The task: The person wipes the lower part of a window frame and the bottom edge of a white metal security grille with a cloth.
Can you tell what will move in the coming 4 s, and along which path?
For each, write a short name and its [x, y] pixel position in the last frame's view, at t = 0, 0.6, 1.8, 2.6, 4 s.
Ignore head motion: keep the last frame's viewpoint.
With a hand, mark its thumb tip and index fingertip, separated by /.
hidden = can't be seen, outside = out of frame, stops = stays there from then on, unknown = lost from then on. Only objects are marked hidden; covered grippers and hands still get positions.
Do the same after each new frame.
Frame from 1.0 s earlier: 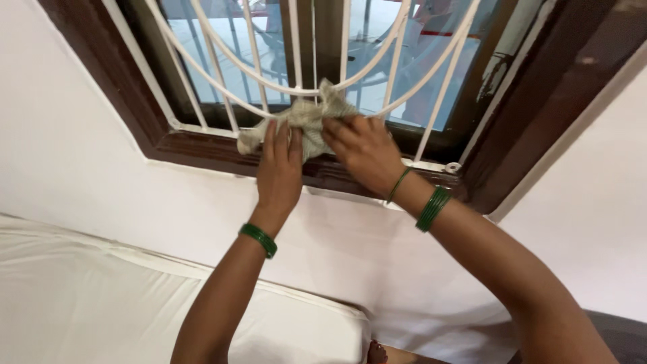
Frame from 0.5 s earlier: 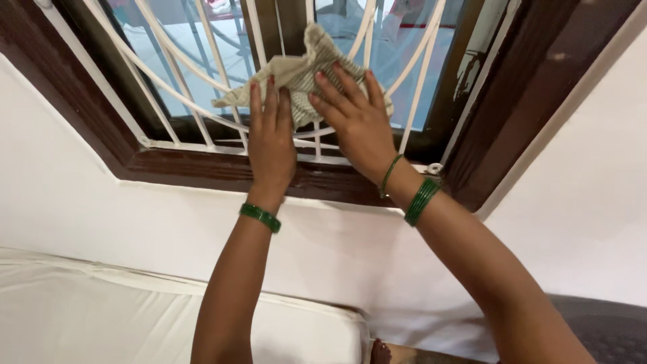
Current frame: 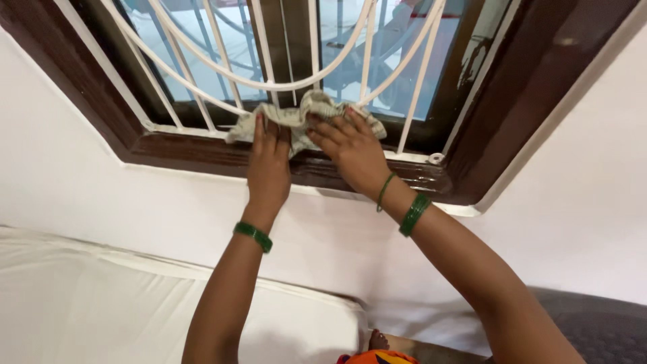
striped beige cleaning cloth: [303, 119] [374, 172] [174, 153] [228, 160] outside
left hand: [280, 148]/[286, 124] [352, 204]/[365, 182] [161, 178]/[161, 160] [213, 195]/[214, 172] [520, 11]/outside
right hand: [332, 145]/[312, 131] [414, 196]/[389, 183] [203, 175]/[181, 163] [255, 185]/[239, 175] unknown

